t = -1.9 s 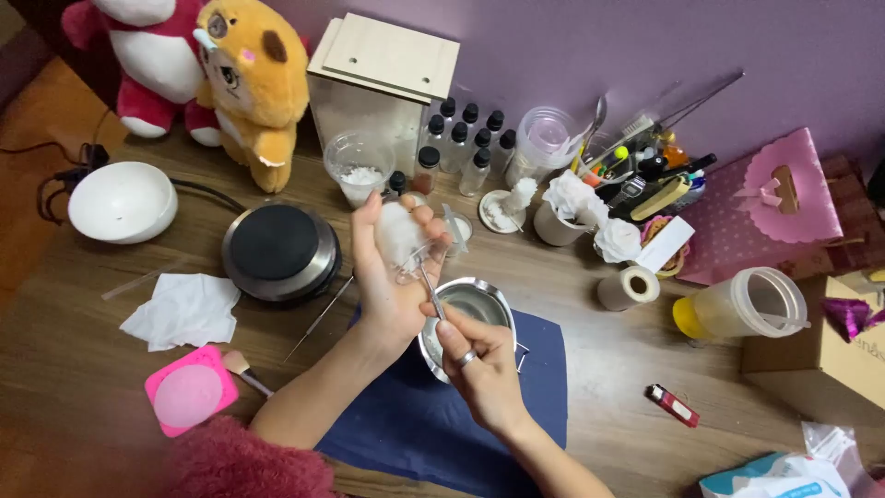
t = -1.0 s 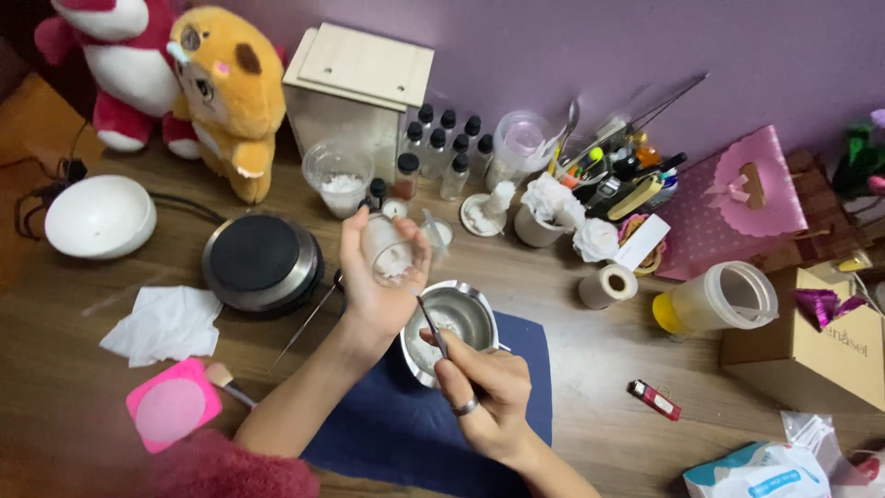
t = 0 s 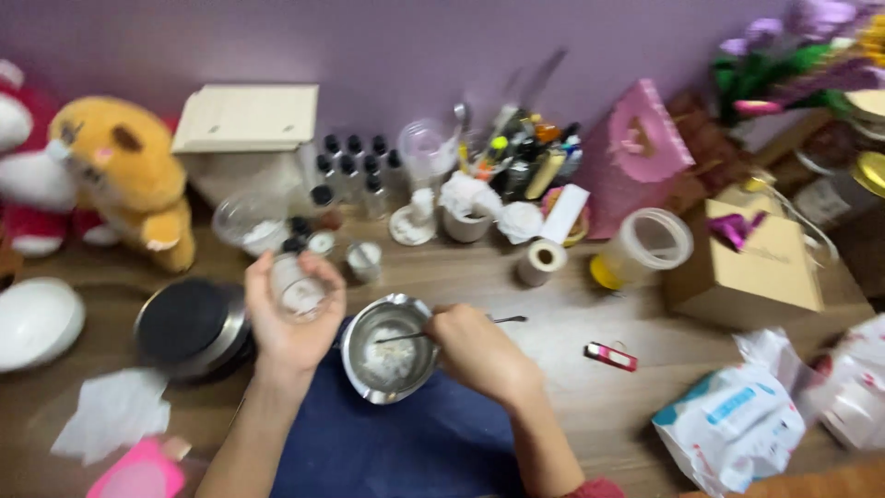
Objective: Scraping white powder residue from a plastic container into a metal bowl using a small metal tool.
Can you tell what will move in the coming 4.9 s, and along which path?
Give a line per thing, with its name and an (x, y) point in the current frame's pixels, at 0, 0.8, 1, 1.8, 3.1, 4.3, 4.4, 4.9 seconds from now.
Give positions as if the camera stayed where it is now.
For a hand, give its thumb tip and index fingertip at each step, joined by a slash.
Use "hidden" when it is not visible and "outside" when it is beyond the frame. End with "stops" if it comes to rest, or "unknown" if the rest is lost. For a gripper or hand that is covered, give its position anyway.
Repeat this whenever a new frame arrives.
clear plastic container with white residue: (297, 285) (307, 288) (304, 286) (303, 288) (331, 297) (321, 293) stops
thin metal spatula tool: (449, 329) (446, 304) (443, 301) (429, 299) (413, 344) (412, 312) (413, 310) (468, 305)
left hand: (265, 247)/(298, 252) (285, 250)/(311, 254) (277, 248)/(304, 256) (273, 247)/(307, 252) (310, 259)/(326, 269) (299, 250)/(329, 257) stops
right hand: (449, 339)/(433, 344) (373, 349)/(443, 330) (388, 336)/(423, 316) (370, 336)/(418, 321) (369, 321)/(366, 313) (369, 310)/(375, 316) (372, 313)/(376, 316) (401, 313)/(421, 326)

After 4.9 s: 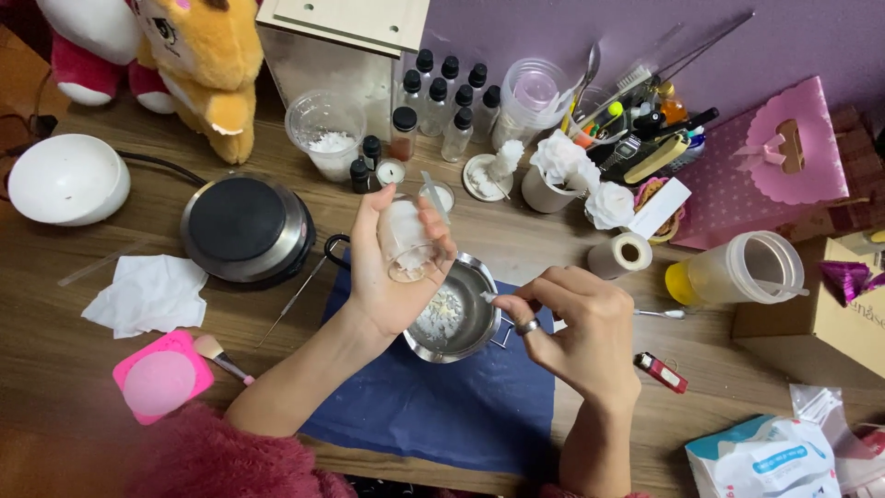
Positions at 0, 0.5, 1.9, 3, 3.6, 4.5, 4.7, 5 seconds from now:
clear plastic container with white residue: (405, 238) (409, 239) (415, 246) (419, 251) (424, 259) (413, 249) (410, 236) (417, 237)
thin metal spatula tool: (584, 306) (589, 314) (524, 342) (531, 350) (518, 360) (528, 345) (523, 339) (513, 331)
left hand: (392, 185)/(421, 201) (397, 188)/(425, 206) (410, 208)/(426, 201) (415, 195)/(420, 209) (425, 209)/(437, 219) (398, 190)/(431, 197) (359, 181)/(411, 201) (411, 201)/(430, 195)
right hand: (499, 292)/(517, 311) (487, 323)/(528, 329) (484, 325)/(482, 296) (513, 318)/(473, 294) (515, 341)/(472, 305) (504, 311)/(491, 297) (505, 308)/(488, 284) (498, 310)/(480, 281)

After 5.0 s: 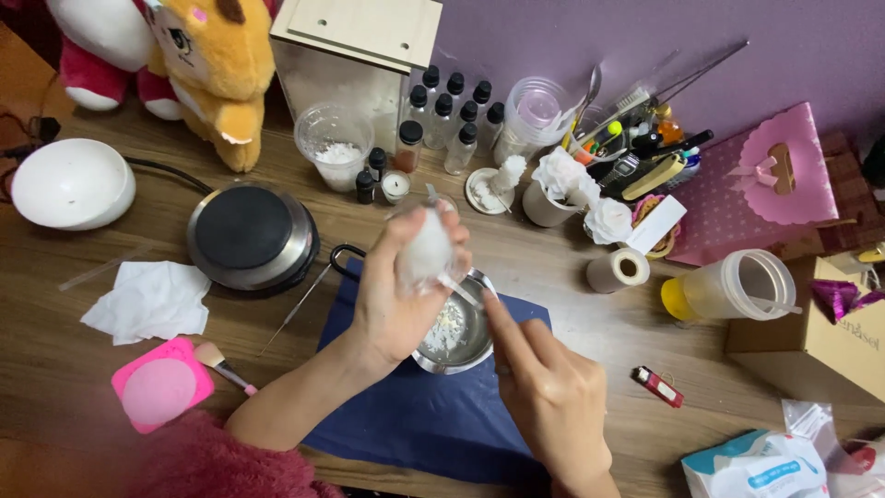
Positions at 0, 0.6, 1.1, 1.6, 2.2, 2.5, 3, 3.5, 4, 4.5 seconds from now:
clear plastic container with white residue: (429, 249) (420, 257) (419, 258) (407, 252) (436, 260) (414, 242) (425, 261) (419, 260) (428, 266) (427, 266)
thin metal spatula tool: (520, 343) (506, 352) (507, 354) (490, 347) (525, 337) (528, 353) (563, 374) (537, 363) (529, 354) (534, 354)
left hand: (424, 214)/(441, 208) (427, 215)/(427, 216) (421, 214)/(425, 216) (393, 216)/(411, 219) (436, 225)/(441, 232) (408, 202)/(413, 215) (420, 213)/(432, 227) (413, 211)/(428, 224) (425, 217)/(436, 229) (422, 219)/(434, 230)
right hand: (505, 322)/(489, 293) (487, 330)/(473, 303) (495, 332)/(470, 304) (473, 323)/(464, 298) (491, 306)/(480, 293) (492, 324)/(486, 301) (551, 371)/(493, 313) (500, 345)/(492, 327) (502, 324)/(495, 312) (522, 322)/(495, 309)

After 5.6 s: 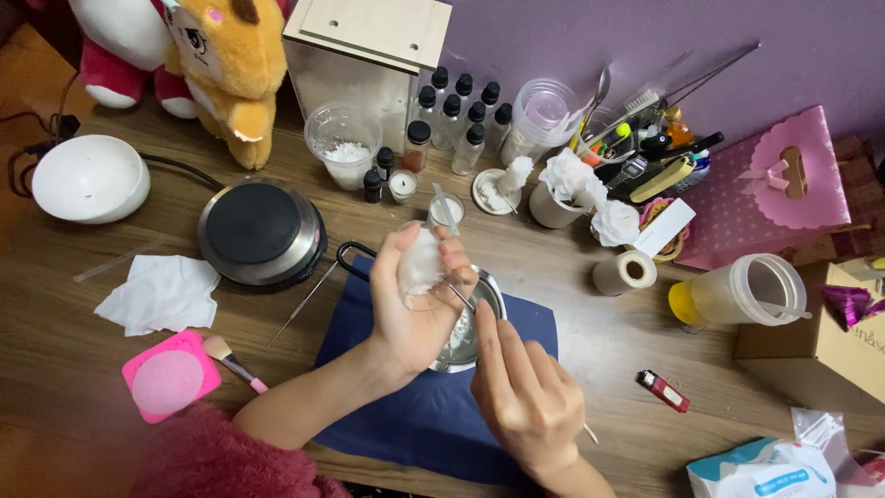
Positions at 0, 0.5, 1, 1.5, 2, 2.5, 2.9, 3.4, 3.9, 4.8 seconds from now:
clear plastic container with white residue: (422, 266) (413, 251) (428, 248) (434, 258) (435, 260) (432, 259) (433, 254) (435, 249) (462, 272) (451, 263)
thin metal spatula tool: (521, 361) (506, 354) (545, 371) (517, 371) (528, 369) (516, 371) (515, 372) (543, 369) (509, 361) (528, 367)
left hand: (416, 226)/(436, 235) (379, 225)/(422, 215) (438, 215)/(433, 219) (458, 235)/(446, 232) (456, 238)/(445, 224) (453, 234)/(442, 234) (446, 229)/(441, 224) (414, 208)/(465, 207) (452, 239)/(486, 240) (439, 228)/(474, 235)
right hand: (495, 339)/(483, 305) (487, 327)/(471, 301) (518, 336)/(508, 325) (507, 344)/(481, 311) (521, 341)/(492, 310) (486, 331)/(479, 313) (500, 348)/(465, 325) (519, 352)/(481, 335) (487, 353)/(450, 310) (491, 344)/(461, 314)

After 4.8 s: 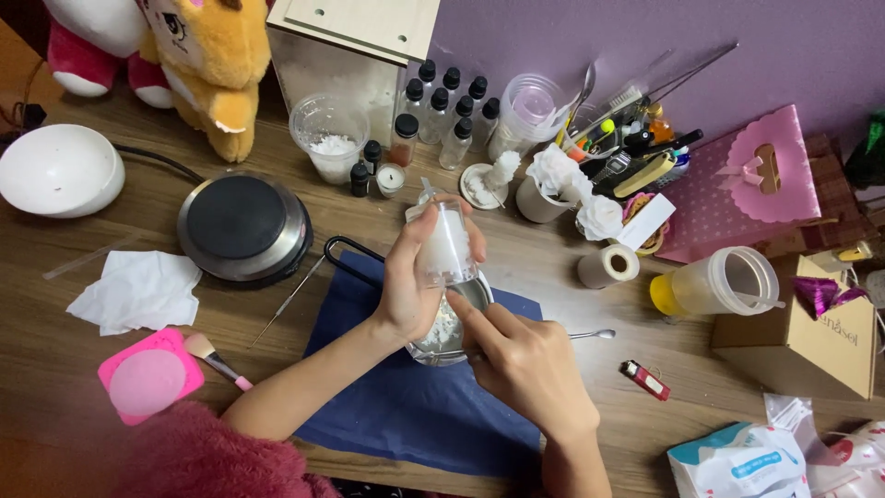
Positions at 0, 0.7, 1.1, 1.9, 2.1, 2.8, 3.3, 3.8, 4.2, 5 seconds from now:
clear plastic container with white residue: (442, 243) (440, 241) (441, 221) (425, 241) (436, 249) (429, 243) (426, 239) (427, 243) (448, 244) (448, 250)
thin metal spatula tool: (517, 346) (505, 356) (584, 348) (524, 338) (523, 348) (523, 348) (505, 340) (501, 335) (543, 309) (544, 313)
left hand: (432, 208)/(465, 216) (424, 194)/(454, 213) (419, 204)/(451, 183) (445, 219)/(443, 205) (456, 228)/(456, 211) (446, 219)/(440, 206) (431, 210)/(434, 218) (433, 216)/(439, 233) (462, 218)/(464, 239) (456, 215)/(456, 228)
right hand: (481, 326)/(452, 296) (454, 342)/(432, 297) (531, 318)/(506, 286) (481, 308)/(478, 287) (484, 312)/(474, 298) (479, 308)/(481, 290) (470, 302)/(468, 288) (474, 297)/(464, 285) (505, 290)/(489, 283) (494, 293)/(478, 278)

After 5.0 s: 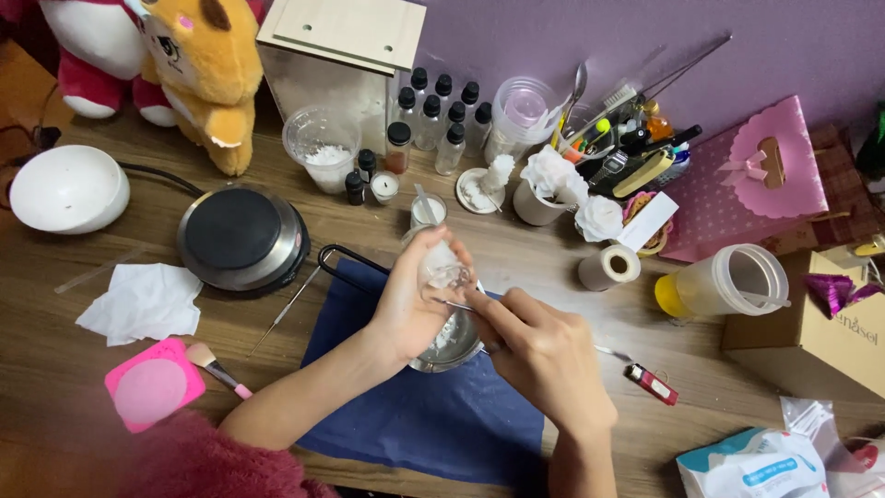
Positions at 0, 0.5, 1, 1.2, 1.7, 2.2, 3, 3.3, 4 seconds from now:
clear plastic container with white residue: (440, 266) (440, 277) (400, 245) (400, 248) (401, 254) (405, 257) (452, 245) (447, 285) (435, 294)
thin metal spatula tool: (536, 329) (501, 331) (513, 343) (514, 332) (518, 333) (520, 334) (500, 320) (489, 317) (528, 315)
left hand: (446, 231)/(447, 243) (448, 240)/(454, 254) (400, 214)/(396, 221) (395, 205)/(397, 214) (399, 211)/(405, 217) (405, 214)/(410, 221) (451, 245)/(466, 199) (466, 302)/(480, 247) (455, 327)/(466, 282)
right hand: (485, 309)/(468, 295) (480, 314)/(454, 303) (460, 334)/(458, 329) (460, 340)/(467, 312) (492, 338)/(463, 323) (473, 333)/(474, 340) (426, 331)/(463, 323) (421, 336)/(456, 329) (455, 316)/(495, 318)

